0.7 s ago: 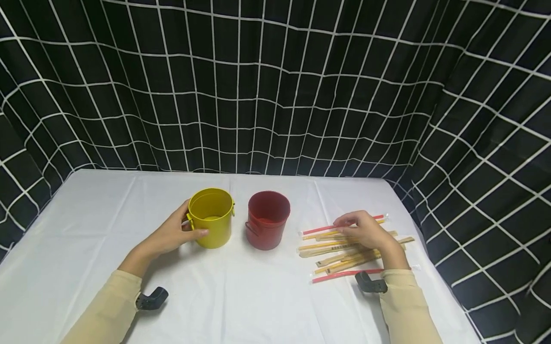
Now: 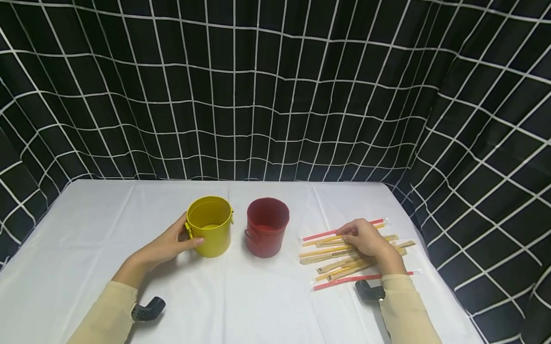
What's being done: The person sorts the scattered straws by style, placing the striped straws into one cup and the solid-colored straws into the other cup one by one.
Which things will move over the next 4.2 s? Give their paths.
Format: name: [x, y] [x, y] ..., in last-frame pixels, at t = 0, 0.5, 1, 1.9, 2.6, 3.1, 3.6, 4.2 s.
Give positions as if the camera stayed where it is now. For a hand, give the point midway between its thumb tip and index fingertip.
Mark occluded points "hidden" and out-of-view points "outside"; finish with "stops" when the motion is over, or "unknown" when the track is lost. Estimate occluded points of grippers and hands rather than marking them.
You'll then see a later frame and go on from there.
yellow wrapped straw: [343, 236] [343, 235] [347, 236] [346, 206] [345, 176] [354, 159] [337, 155] [293, 160]
right hand: [345, 229] [346, 230] [347, 232] [349, 203] [345, 183] [349, 168] [333, 163] [293, 167]

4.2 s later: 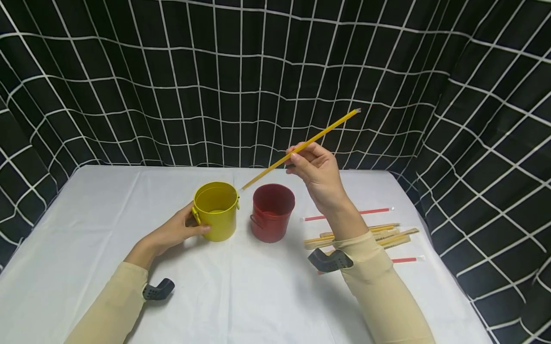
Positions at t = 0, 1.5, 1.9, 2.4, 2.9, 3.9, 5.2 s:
yellow wrapped straw: [300, 148] [246, 173] stops
red wrapped straw: [348, 214] [348, 214] [348, 214] [348, 214] [348, 214] [349, 218] [343, 184]
right hand: [301, 155] [289, 174] [315, 182] [331, 186] [342, 194] [346, 213] [346, 181]

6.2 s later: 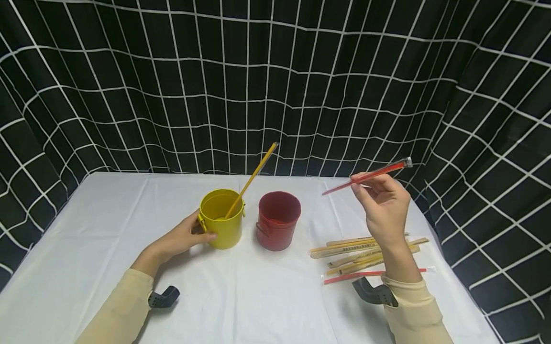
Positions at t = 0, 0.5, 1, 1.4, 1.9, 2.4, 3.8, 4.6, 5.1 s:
red wrapped straw: [363, 179] [367, 179] [372, 176] [325, 171] [294, 183] [265, 196] [253, 201] stops
right hand: [360, 181] [361, 182] [358, 177] [322, 173] [295, 185] [272, 198] [317, 178] [349, 195] [350, 197]

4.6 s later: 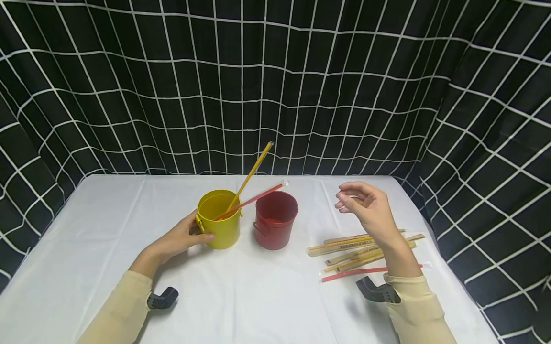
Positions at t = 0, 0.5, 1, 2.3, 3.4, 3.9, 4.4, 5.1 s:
yellow wrapped straw: [355, 240] [355, 240] [355, 240] [355, 241] [352, 229] [355, 199] [367, 185] [338, 193]
right hand: [345, 193] [346, 195] [347, 203] [356, 235] [355, 225] [357, 196] [363, 192] [330, 196]

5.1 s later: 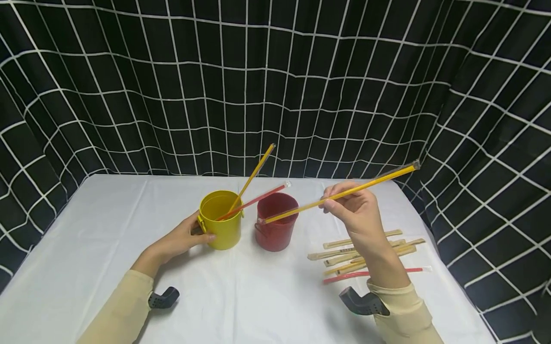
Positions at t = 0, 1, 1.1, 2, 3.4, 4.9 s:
yellow wrapped straw: [340, 195] [284, 192] [279, 195] [255, 204] [252, 209] [252, 209]
right hand: [331, 198] [289, 193] [286, 195] [280, 196] [308, 192] [353, 256]

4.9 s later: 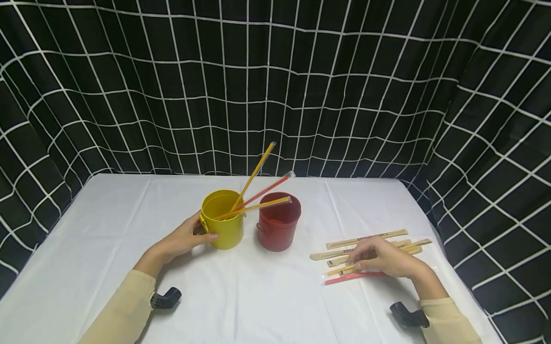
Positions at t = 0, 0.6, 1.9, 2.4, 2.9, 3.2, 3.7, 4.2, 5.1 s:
yellow wrapped straw: [366, 261] [367, 265] [366, 264] [365, 267] [367, 258] [368, 252] [373, 231] [379, 223] [360, 204]
right hand: [357, 256] [359, 259] [358, 251] [360, 259] [361, 249] [361, 241] [368, 221] [378, 213] [365, 198]

